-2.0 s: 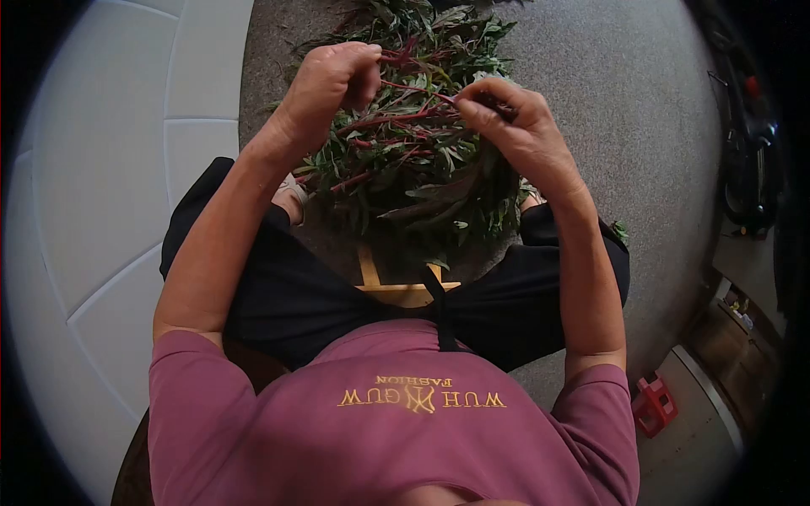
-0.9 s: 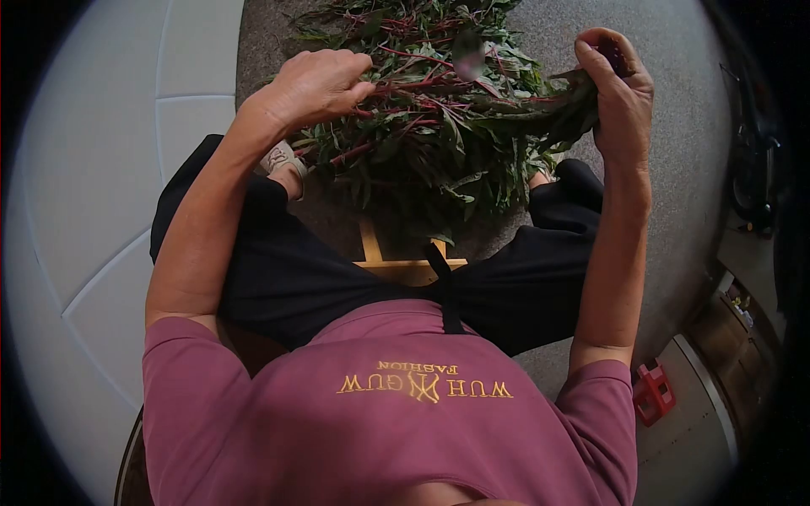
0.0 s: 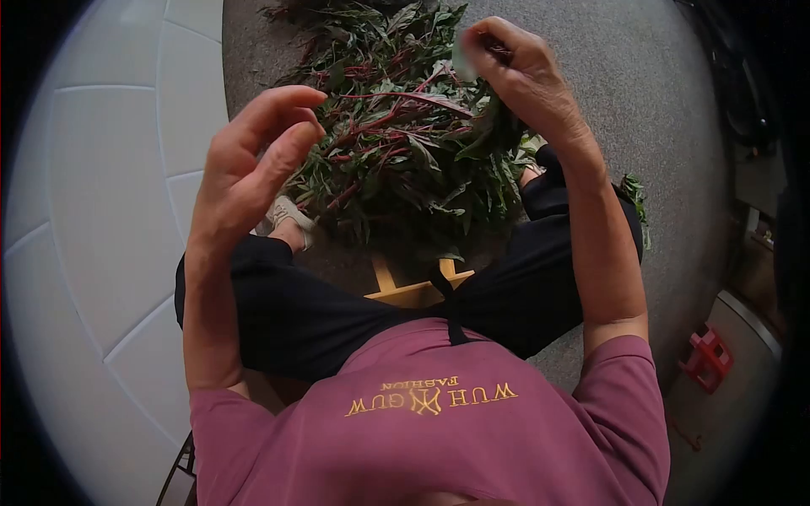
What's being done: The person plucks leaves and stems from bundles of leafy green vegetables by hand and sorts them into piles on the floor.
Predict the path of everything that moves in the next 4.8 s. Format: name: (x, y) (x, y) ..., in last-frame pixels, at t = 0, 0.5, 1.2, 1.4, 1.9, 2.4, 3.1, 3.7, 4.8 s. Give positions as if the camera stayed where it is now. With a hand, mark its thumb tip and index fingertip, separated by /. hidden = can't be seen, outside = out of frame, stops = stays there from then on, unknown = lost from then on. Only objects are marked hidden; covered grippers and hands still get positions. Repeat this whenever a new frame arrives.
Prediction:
bunch of plucked green leaves: (494, 111) hidden hidden hidden hidden hidden (501, 133) (501, 136) hidden
left hand: (314, 129)/(320, 104) (264, 165)/(383, 147) (492, 136)/(533, 127) (568, 236)/(575, 199) outside/(319, 387) (340, 473)/(350, 347) unknown

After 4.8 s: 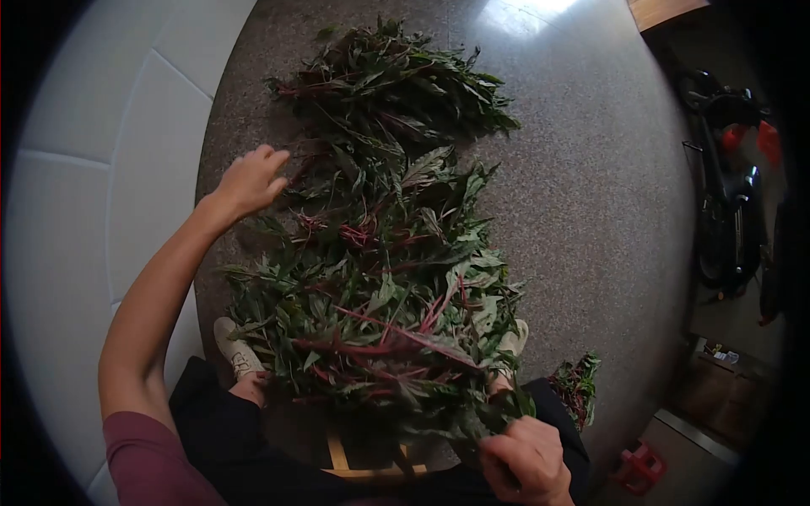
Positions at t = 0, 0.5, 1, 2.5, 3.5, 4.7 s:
bunch of plucked green leaves: hidden hidden (498, 413) (529, 463) (490, 490) (480, 479)
red-stemmed leafy stalk: hidden hidden (351, 104) (282, 355) (235, 353) (369, 393)
left hand: (281, 181)/(284, 153) (306, 107)/(314, 85) (288, 108)/(285, 103) (256, 367)/(268, 384) (228, 389)/(254, 390) (319, 361)/(320, 381)

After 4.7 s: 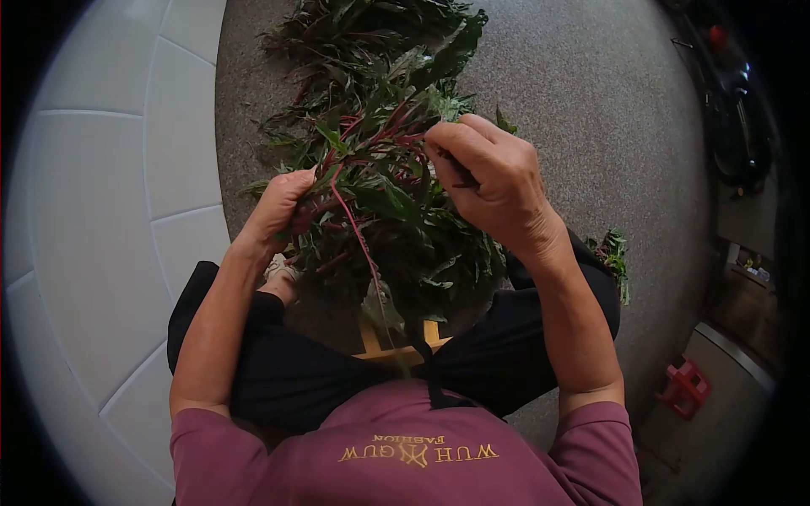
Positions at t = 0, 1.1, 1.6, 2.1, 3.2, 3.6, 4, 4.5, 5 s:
bunch of plucked green leaves: (462, 215) (449, 225) (439, 241) (447, 253) (444, 216) (445, 224) (441, 225) (438, 221) (454, 213)
red-stemmed leafy stalk: (348, 152) (326, 150) (315, 191) (319, 205) (348, 153) (360, 167) stops
left hand: (318, 169)/(321, 189) (298, 175)/(317, 181) (306, 172)/(312, 183) (305, 180)/(310, 192) (311, 164)/(323, 179) (325, 173)/(337, 190) (327, 175)/(341, 193) (329, 178)/(340, 200) (324, 165)/(330, 190)
right hand: (438, 158)/(440, 146) (427, 180)/(432, 167) (422, 193)/(416, 177) (416, 203)/(407, 183) (432, 168)/(427, 157) (429, 168)/(425, 155) (429, 164)/(425, 154) (420, 162)/(420, 151) (436, 160)/(431, 157)

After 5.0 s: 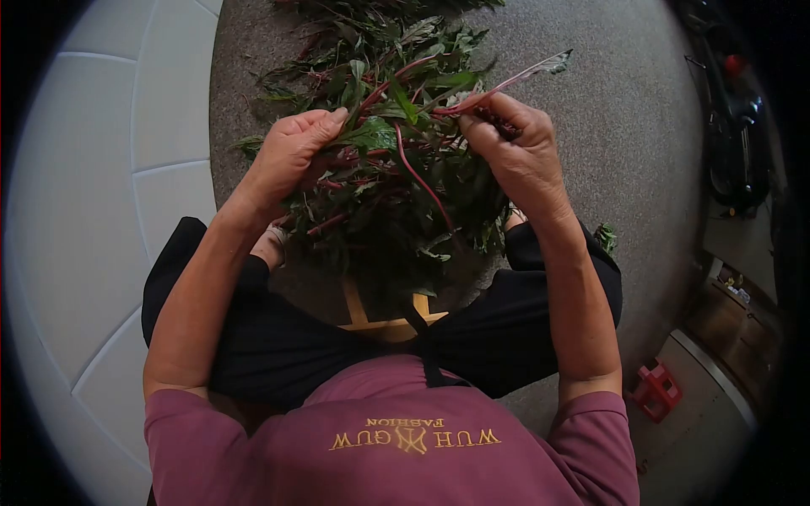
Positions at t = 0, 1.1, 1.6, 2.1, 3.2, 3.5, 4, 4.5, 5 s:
bunch of plucked green leaves: (481, 177) (518, 157) (500, 155) (482, 172) (402, 192) (397, 192) (393, 212) (410, 210) (462, 198)
red-stemmed leafy stalk: (383, 116) (317, 69) (312, 64) (301, 60) (384, 76) (386, 82) (399, 98) (410, 116) (358, 74)
left hand: (342, 110)/(345, 139) (291, 92)/(290, 123) (286, 87)/(300, 118) (283, 94)/(292, 114) (347, 101)/(354, 127) (348, 104)/(356, 128) (359, 112)/(368, 134) (363, 111)/(372, 135) (310, 87)/(317, 106)
right hand: (469, 119)/(463, 116) (535, 86)/(526, 97) (505, 93)/(504, 95) (468, 115)/(481, 112) (397, 148)/(375, 127) (389, 148)/(386, 139) (384, 164)/(371, 146) (397, 170)/(394, 150) (446, 155)/(449, 147)

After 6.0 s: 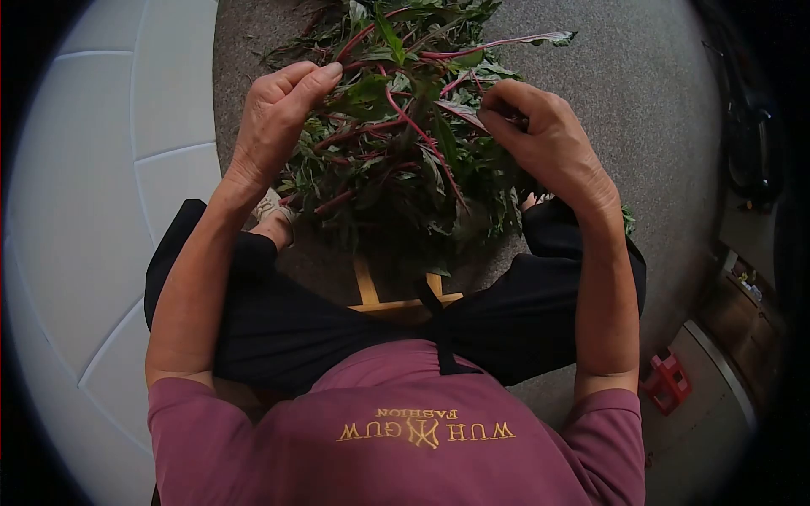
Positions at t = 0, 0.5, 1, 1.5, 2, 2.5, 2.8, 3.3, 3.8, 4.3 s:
bunch of plucked green leaves: (496, 164) (513, 148) (514, 121) (561, 107) (584, 108) (583, 110) (578, 107) (574, 98) (569, 81) (558, 139)
red-stemmed leafy stalk: (373, 70) (335, 46) (321, 37) (335, 42) (320, 26) (405, 91) (406, 111) (406, 111) (406, 111) hidden
left hand: (332, 68)/(330, 99) (298, 69)/(308, 95) (289, 61)/(299, 91) (293, 52)/(296, 75) (277, 44)/(274, 69) (368, 143)/(366, 95) (365, 167)/(368, 132) (358, 169)/(360, 142) (362, 166)/(357, 146) (384, 137)/(388, 122)
right hand: (485, 119)/(495, 111) (497, 77)/(499, 86) (536, 56)/(521, 78) (629, 41)/(611, 42) (663, 54)/(650, 45) (686, 88)/(669, 78) (663, 58)/(647, 54) (655, 50)/(635, 29) (651, 51)/(622, 27) (651, 54)/(642, 65)

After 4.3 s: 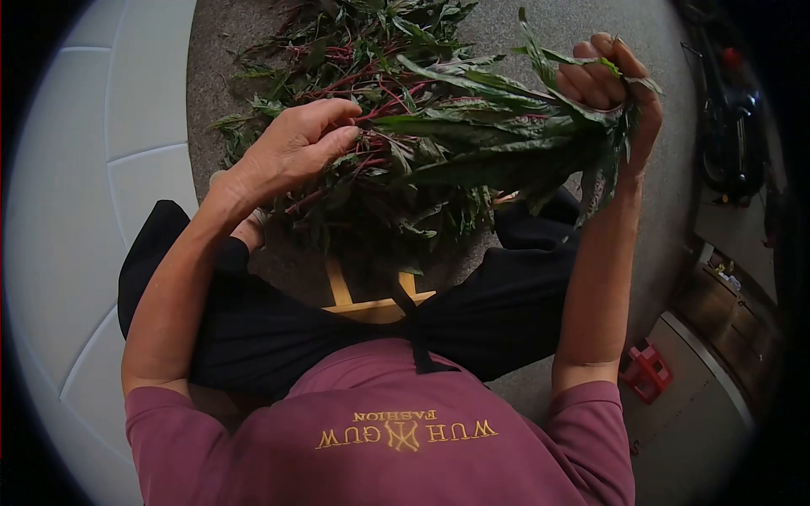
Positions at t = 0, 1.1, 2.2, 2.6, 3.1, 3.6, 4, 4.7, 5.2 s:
bunch of plucked green leaves: (532, 133) (504, 145) (502, 198) (494, 197) (478, 135) (471, 124) (477, 147) (481, 137) (485, 140)
left hand: (355, 133)/(359, 119) (366, 135)/(368, 140) (400, 184)/(393, 185) (384, 163)/(379, 158) (371, 149)/(368, 153) (368, 136)/(365, 141) (362, 125)/(363, 128) (348, 105)/(347, 114) (343, 101)/(344, 81)
right hand: (629, 50)/(618, 60) (637, 50)/(626, 78) (662, 154)/(627, 153) (627, 168)/(594, 143) (583, 47)/(550, 41) (553, 37)/(538, 40) (544, 37)/(531, 47) (551, 38)/(542, 42) (537, 43)/(527, 43)

